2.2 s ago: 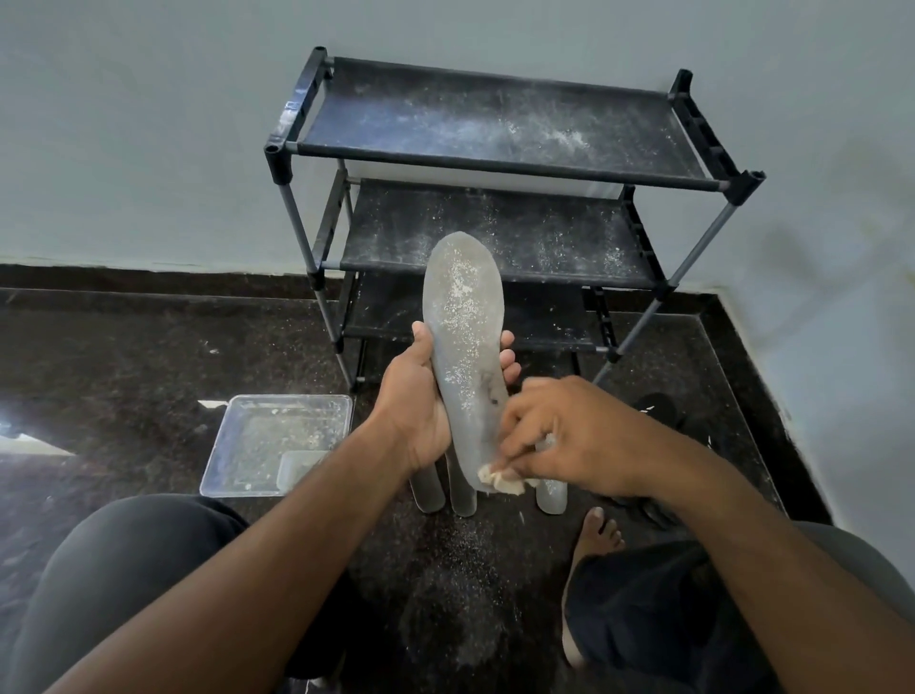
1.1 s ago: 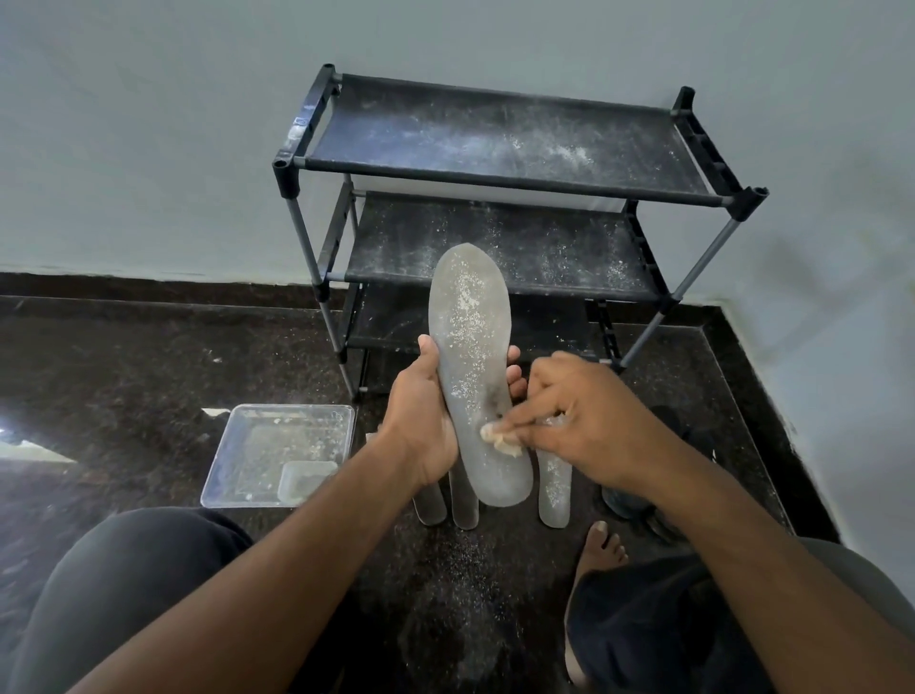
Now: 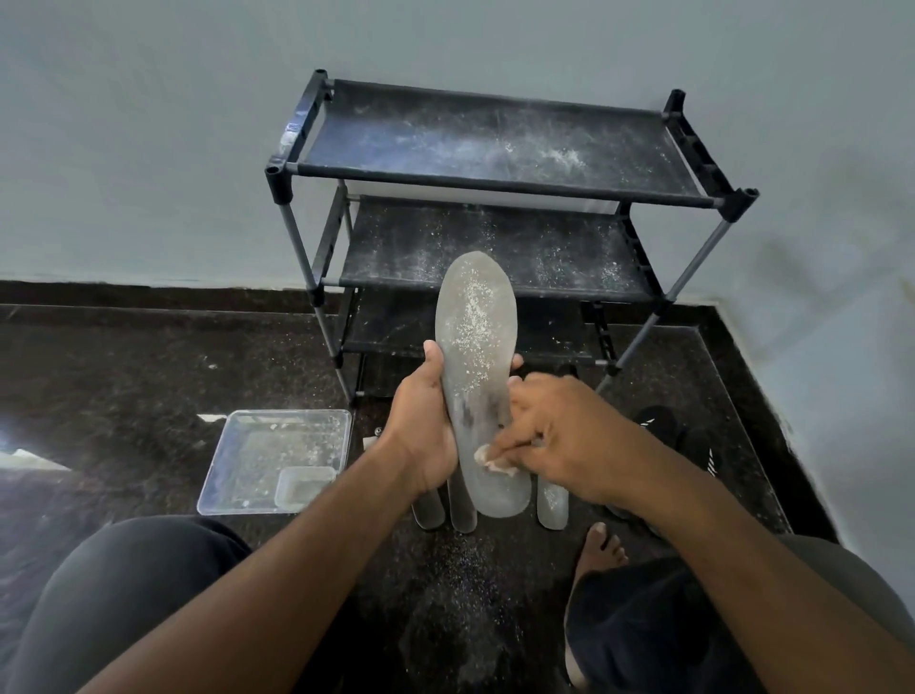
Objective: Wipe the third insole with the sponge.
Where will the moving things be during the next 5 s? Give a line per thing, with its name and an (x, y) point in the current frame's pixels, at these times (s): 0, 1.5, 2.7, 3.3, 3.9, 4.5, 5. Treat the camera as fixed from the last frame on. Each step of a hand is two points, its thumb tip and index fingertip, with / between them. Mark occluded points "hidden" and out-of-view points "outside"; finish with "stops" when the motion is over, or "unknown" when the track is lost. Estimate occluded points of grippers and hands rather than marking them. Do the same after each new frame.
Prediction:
grey insole: (479, 382) (466, 370) (486, 388) (479, 387) (492, 406) (489, 404) (484, 397)
small cream sponge piece: (493, 459) (502, 479) (503, 437) (508, 474) (506, 386) (498, 416) (507, 430)
left hand: (430, 342)/(505, 363) (415, 339)/(483, 351) (440, 343)/(510, 360) (433, 350)/(497, 361) (447, 349)/(505, 365) (443, 348)/(503, 362) (440, 346)/(505, 359)
right hand: (477, 458)/(470, 451) (494, 477)/(491, 474) (495, 434)/(486, 425) (498, 468)/(488, 460) (501, 384)/(495, 374) (490, 417)/(486, 407) (500, 438)/(497, 432)

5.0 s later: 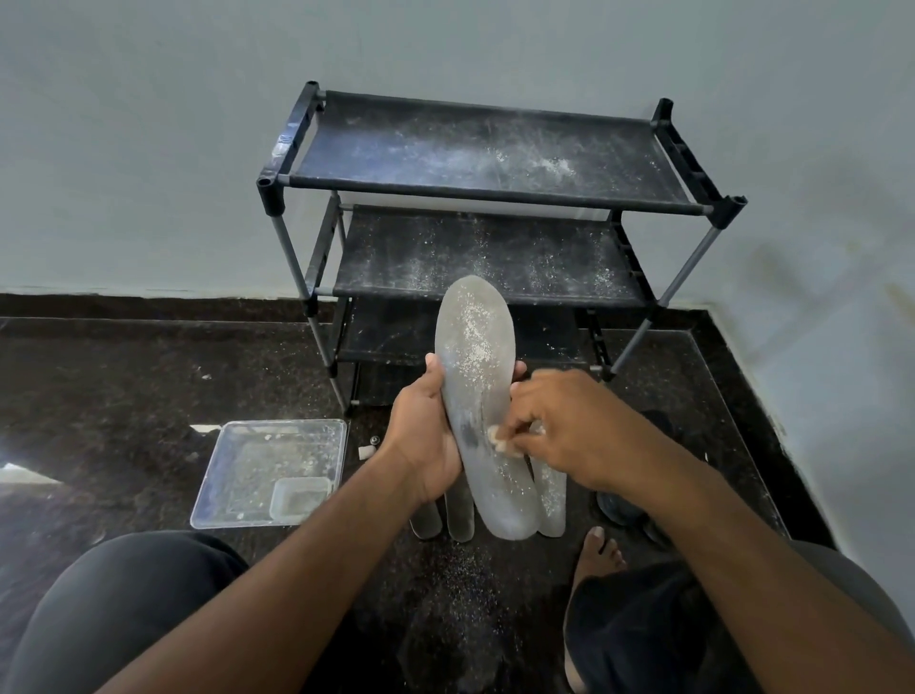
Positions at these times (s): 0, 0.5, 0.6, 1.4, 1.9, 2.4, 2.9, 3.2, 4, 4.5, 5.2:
grey insole: (479, 406) (475, 405) (476, 404) (489, 414) (485, 418) (493, 427) (492, 433) (492, 432) (482, 430) (482, 424) (471, 409)
small cream sponge piece: (502, 441) (507, 487) (500, 442) (483, 419) (489, 416) (509, 355) (470, 402) (471, 391) (474, 413) (474, 410) (489, 454)
left hand: (434, 356)/(499, 368) (427, 354)/(492, 366) (428, 352)/(490, 363) (448, 356)/(509, 370) (450, 364)/(505, 368) (460, 372)/(515, 369) (461, 375)/(512, 377) (463, 373)/(511, 377) (455, 371)/(504, 375) (450, 369)/(497, 371) (436, 361)/(490, 360)
right hand: (495, 448)/(492, 443) (503, 488)/(496, 480) (492, 450)/(489, 443) (475, 423)/(473, 422) (479, 413)/(474, 403) (517, 354)/(505, 342) (469, 396)/(463, 386) (468, 390)/(462, 379) (467, 409)/(464, 401) (469, 410)/(461, 406) (486, 453)/(478, 461)

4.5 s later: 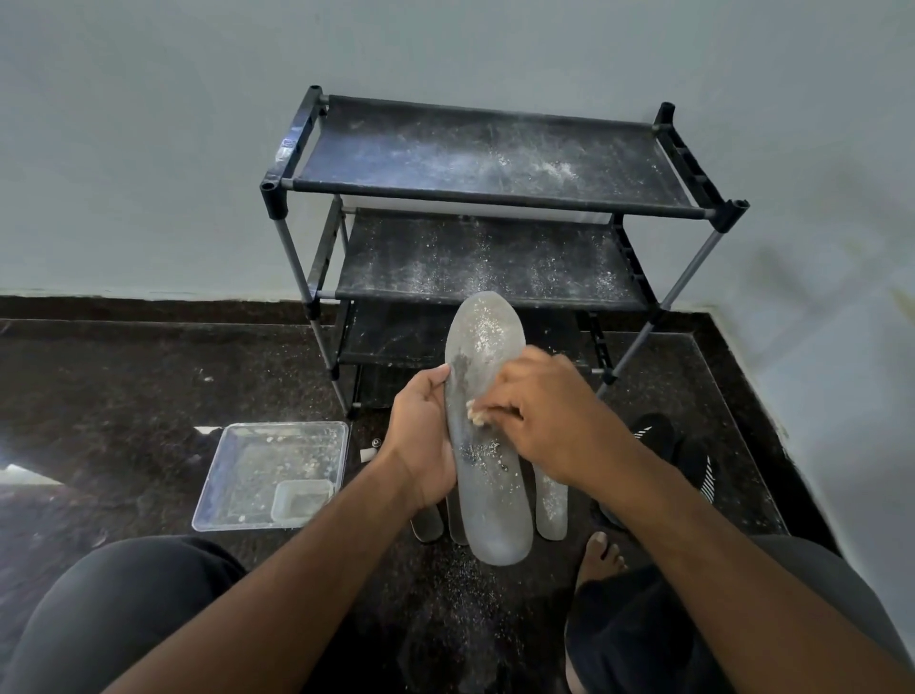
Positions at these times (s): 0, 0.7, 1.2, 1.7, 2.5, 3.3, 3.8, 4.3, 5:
grey insole: (485, 428) (473, 412) (462, 407) (465, 408) (460, 401) (460, 399) (476, 419) (484, 424) (485, 445)
small cream sponge piece: (476, 414) (492, 458) (519, 487) (486, 475) (509, 518) (508, 498) (478, 387) (476, 401) (482, 412)
left hand: (452, 372)/(499, 375) (438, 365)/(492, 363) (431, 361)/(481, 357) (438, 362)/(486, 356) (429, 357)/(477, 352) (425, 356)/(477, 349) (443, 372)/(486, 372) (449, 375)/(501, 373) (450, 367)/(501, 388)
right hand: (471, 414)/(463, 410) (488, 457)/(481, 465) (517, 485)/(506, 481) (485, 478)/(475, 476) (510, 512)/(496, 505) (502, 491)/(497, 492) (485, 387)/(477, 388) (473, 401)/(487, 394) (476, 408)/(481, 409)

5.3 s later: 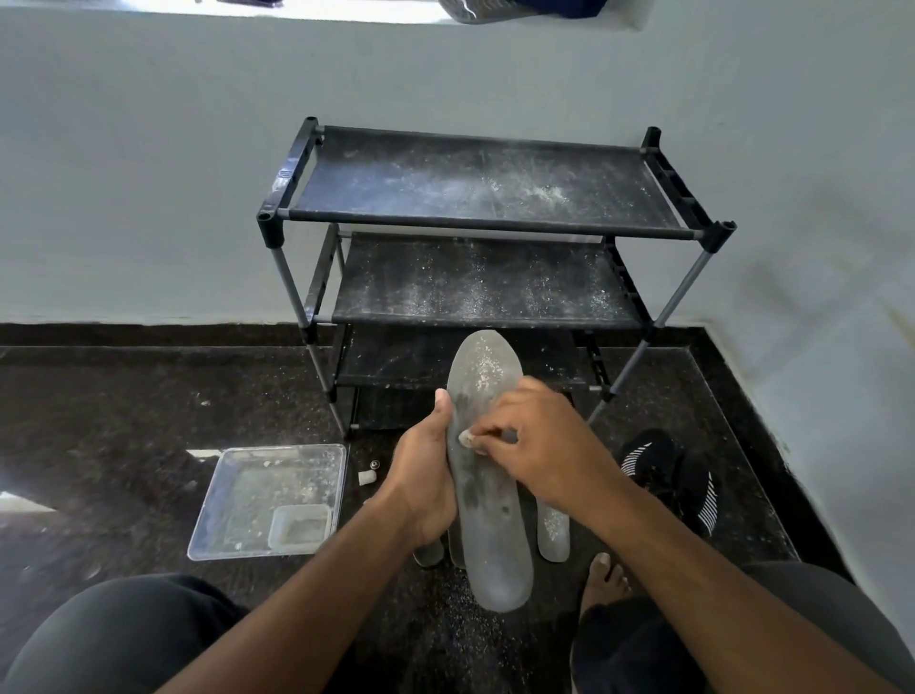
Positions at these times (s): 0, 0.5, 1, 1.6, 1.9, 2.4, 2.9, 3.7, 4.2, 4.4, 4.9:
grey insole: (485, 469) (485, 472) (483, 487) (482, 488) (481, 485) (481, 478) (462, 445) (448, 430) (459, 443) (486, 469) (489, 479)
small cream sponge piece: (469, 439) (493, 405) (505, 378) (495, 415) (497, 442) (488, 430) (496, 507) (483, 505) (464, 490) (477, 418) (483, 383)
left hand: (446, 390)/(499, 407) (442, 382)/(503, 398) (453, 392)/(509, 414) (456, 392)/(511, 414) (453, 391)/(508, 412) (444, 388)/(496, 409) (402, 374)/(477, 388) (387, 366)/(461, 374) (405, 367)/(475, 384) (444, 387)/(505, 402) (453, 387)/(513, 399)
right hand: (466, 432)/(468, 427) (492, 401)/(491, 392) (509, 370)/(507, 369) (491, 412)/(489, 409) (493, 439)/(493, 440) (481, 433)/(484, 432) (484, 502)/(482, 505) (476, 507)/(472, 498) (460, 484)/(462, 480) (473, 414)/(473, 409) (487, 387)/(483, 377)

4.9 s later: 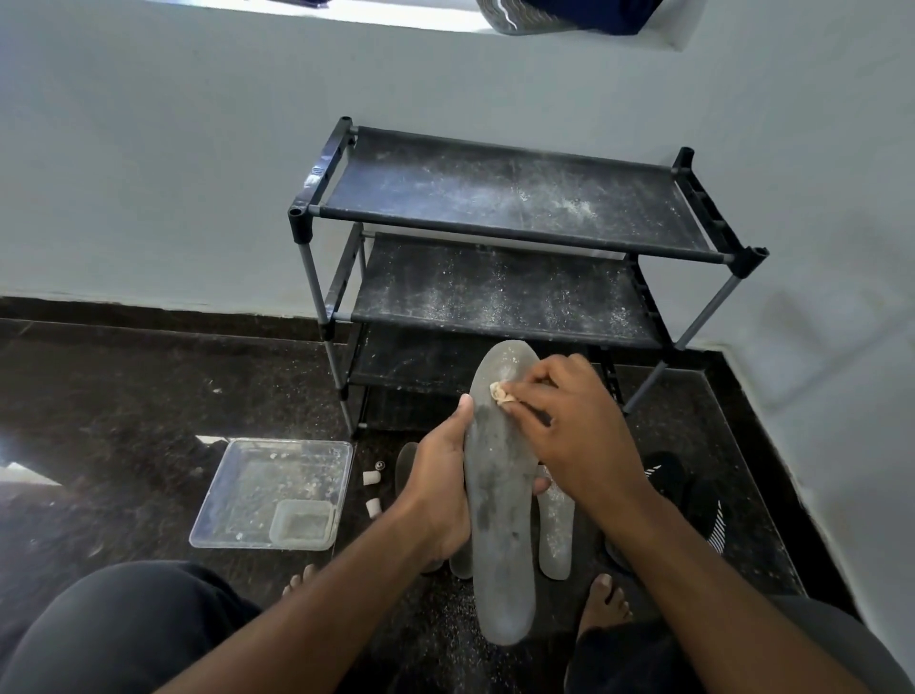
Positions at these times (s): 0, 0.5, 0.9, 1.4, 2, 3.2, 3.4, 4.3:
grey insole: (502, 491) (498, 500) (492, 501) (488, 505) (487, 511) (483, 509) (484, 506) (483, 497)
small cream sponge piece: (502, 393) (500, 389) (496, 392) (490, 395) (488, 397) (519, 380) (511, 384) (499, 390)
left hand: (471, 395)/(530, 412) (475, 402)/(527, 414) (484, 401)/(532, 416) (489, 401)/(536, 422) (492, 406)/(534, 427) (490, 405)/(541, 429) (484, 399)/(533, 422) (478, 390)/(527, 415)
right hand: (507, 398)/(503, 388) (499, 400)/(496, 389) (499, 399)/(495, 390) (496, 398)/(492, 392) (492, 398)/(488, 396) (527, 378)/(519, 375) (514, 384)/(511, 380) (502, 391)/(498, 386)

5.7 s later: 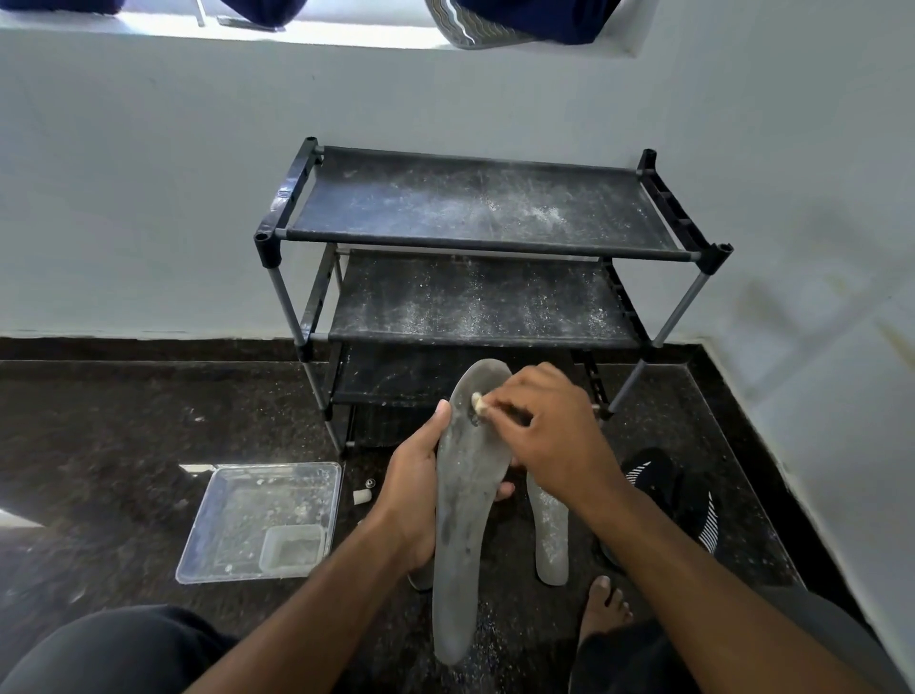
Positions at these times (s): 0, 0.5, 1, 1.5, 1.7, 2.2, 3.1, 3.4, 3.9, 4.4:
grey insole: (463, 509) (467, 497) (470, 498) (462, 489) (462, 490) (461, 488) (478, 495) (479, 494) (474, 509) (471, 510)
small cream sponge piece: (478, 403) (488, 407) (480, 419) (475, 433) (480, 428) (471, 435) (469, 402) (479, 392) (472, 385) (444, 416)
left hand: (449, 404)/(501, 423) (443, 400)/(495, 416) (433, 394)/(486, 415) (427, 392)/(484, 414) (424, 391)/(483, 412) (421, 394)/(478, 414) (434, 398)/(487, 415) (437, 401)/(487, 415) (444, 398)/(507, 415) (409, 385)/(498, 402)
right hand: (482, 404)/(479, 403) (490, 404)/(490, 405) (482, 416)/(478, 411) (474, 433)/(474, 429) (477, 428)/(479, 425) (470, 435)/(473, 438) (473, 407)/(476, 408) (481, 396)/(482, 396) (476, 394)/(475, 395) (448, 422)/(448, 422)

